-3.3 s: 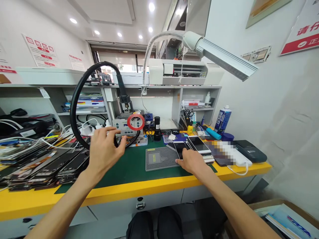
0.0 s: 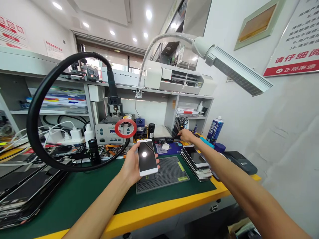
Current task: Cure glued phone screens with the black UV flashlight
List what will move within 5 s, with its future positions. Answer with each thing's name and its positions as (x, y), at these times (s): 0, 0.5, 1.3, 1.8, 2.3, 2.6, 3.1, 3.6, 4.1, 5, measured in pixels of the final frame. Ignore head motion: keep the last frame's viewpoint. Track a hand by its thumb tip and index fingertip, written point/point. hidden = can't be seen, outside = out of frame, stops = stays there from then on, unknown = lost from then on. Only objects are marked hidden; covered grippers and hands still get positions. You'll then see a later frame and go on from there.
white and gold smartphone: (147, 157) (147, 157) (148, 157) (148, 158) (148, 157) (148, 155) (150, 155) (149, 154) (154, 149) (152, 154)
black smartphone: hidden (160, 139) (166, 135) (183, 143) (177, 147) stops
left hand: (142, 142)/(154, 150) (143, 143)/(154, 150) (144, 143)/(154, 150) (144, 143)/(154, 149) (142, 143)/(156, 151) (142, 142)/(157, 148) (142, 142)/(156, 148) (142, 141)/(155, 146) (152, 145)/(154, 148) (149, 144)/(146, 150)
right hand: (177, 138)/(178, 136) (163, 141)/(164, 139) (163, 135)/(164, 133) (178, 141)/(179, 141) (169, 135)/(170, 134) (163, 138)/(158, 141) (157, 152)/(151, 147) (155, 153)/(154, 144) (150, 160)/(150, 149) (150, 162)/(149, 156)

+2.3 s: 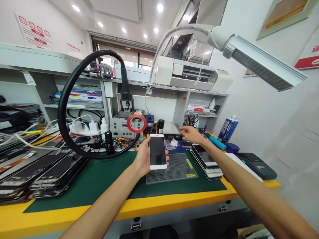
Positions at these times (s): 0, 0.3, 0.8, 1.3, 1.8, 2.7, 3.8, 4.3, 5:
white and gold smartphone: (158, 151) (158, 150) (159, 150) (158, 148) (164, 144) (162, 148) (160, 153) (163, 147) (167, 148)
left hand: (152, 138)/(166, 146) (152, 137)/(166, 144) (152, 137)/(165, 143) (152, 136)/(164, 142) (161, 140)/(163, 143) (159, 139)/(155, 145) (156, 136)/(152, 149) (159, 140)/(159, 142) (168, 145)/(166, 142)
right hand: (179, 132)/(179, 131) (172, 134)/(167, 137) (166, 147)/(161, 142) (164, 148)/(164, 139) (159, 154)/(159, 144) (160, 156)/(158, 150) (158, 161)/(156, 155) (160, 154)/(159, 149) (167, 150)/(163, 144)

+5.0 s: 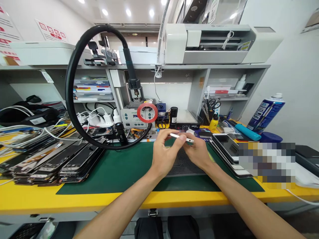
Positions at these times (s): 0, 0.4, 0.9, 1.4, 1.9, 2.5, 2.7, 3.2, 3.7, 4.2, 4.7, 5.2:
white and gold smartphone: (182, 139) (185, 139) (180, 139) (176, 145) (175, 145) (174, 142) (174, 143) (172, 143) (170, 138) (175, 141) (171, 142) (170, 140)
left hand: (183, 136)/(180, 133) (175, 135)/(180, 130) (175, 140)/(180, 136) (169, 149)/(176, 145) (167, 150)/(175, 145) (167, 149)/(176, 141) (167, 149)/(177, 141) (167, 147)/(174, 140) (171, 141)/(172, 136) (167, 134)/(184, 142) (164, 135)/(182, 141) (163, 133)/(178, 139)
right hand: (182, 141)/(177, 135) (184, 142)/(179, 134) (177, 143)/(172, 139) (169, 149)/(176, 134) (179, 141)/(172, 138) (178, 146)/(179, 130) (172, 148)/(176, 132) (186, 139)/(176, 133) (180, 145)/(173, 133) (187, 129)/(182, 125) (182, 130)/(177, 130) (172, 145)/(175, 128)

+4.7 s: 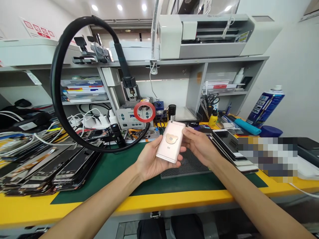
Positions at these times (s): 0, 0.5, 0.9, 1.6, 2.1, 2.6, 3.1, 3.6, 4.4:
white and gold smartphone: (171, 141) (169, 140) (171, 141) (174, 149) (176, 147) (181, 149) (178, 149) (173, 153) (173, 150)
left hand: (163, 135)/(182, 140) (162, 133)/(178, 138) (165, 135)/(184, 141) (171, 141)/(182, 152) (177, 152)/(180, 149) (183, 167)/(183, 149) (179, 165)/(181, 151) (176, 164)/(185, 154) (179, 158)/(186, 149)
right hand: (182, 129)/(177, 128) (172, 145)/(174, 127) (182, 127)/(177, 133) (179, 131)/(179, 126) (179, 136)/(178, 123) (187, 124)/(180, 127) (184, 127)/(180, 129) (182, 129)/(180, 129) (187, 128)/(182, 127)

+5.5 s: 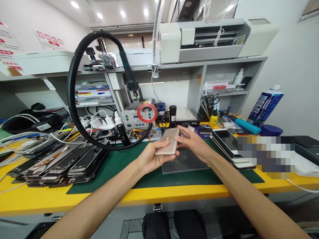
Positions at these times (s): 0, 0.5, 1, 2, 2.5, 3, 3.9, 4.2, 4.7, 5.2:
white and gold smartphone: (167, 141) (162, 143) (171, 147) (176, 149) (166, 134) (165, 135) (167, 135) (168, 135) (165, 135) (164, 135)
white and black toothbrush: hidden hidden hidden hidden hidden hidden (211, 82) (220, 57) (202, 122) (199, 106)
left hand: (169, 142)/(176, 140) (163, 139)/(172, 145) (176, 147)/(175, 136) (177, 149)/(178, 132) (176, 131)/(172, 122) (172, 132)/(170, 125) (173, 133)/(174, 128) (173, 133)/(173, 127) (172, 133)/(171, 127) (171, 134)/(170, 128)
right hand: (175, 135)/(176, 126) (176, 145)/(168, 138) (174, 150)/(176, 153) (174, 151)/(176, 151) (182, 148)/(182, 143) unknown

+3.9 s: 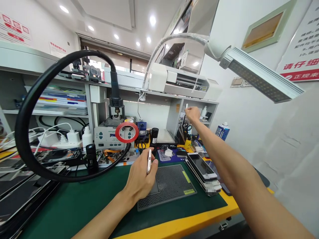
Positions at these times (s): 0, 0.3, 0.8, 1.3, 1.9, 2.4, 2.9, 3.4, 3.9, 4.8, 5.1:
white and gold smartphone: (149, 161) (149, 161) (146, 161) (145, 161) (150, 172) (150, 173) (149, 174) (150, 174) (151, 174) (149, 171) (147, 168)
white and black toothbrush: (186, 113) (194, 99) (180, 147) (179, 134) (162, 156) (164, 156) (169, 148) (171, 146) (165, 151) (190, 134) (166, 158)
left hand: (156, 159)/(156, 153) (156, 159)/(155, 152) (154, 159)/(154, 151) (153, 159)/(152, 153) (160, 178)/(155, 159) (158, 180)/(157, 165) (156, 179)/(156, 163) (155, 178)/(155, 161) (156, 179)/(156, 163) (153, 176)/(154, 159) (152, 173)/(153, 159)
right hand: (186, 108)/(189, 109) (194, 97)/(193, 96) (173, 127)/(169, 131) (170, 137)/(167, 134) (158, 159)/(157, 172) (158, 157)/(158, 170) (161, 151)/(160, 161) (163, 149)/(162, 158) (159, 151)/(158, 161) (176, 132)/(175, 139) (169, 164)/(175, 163)

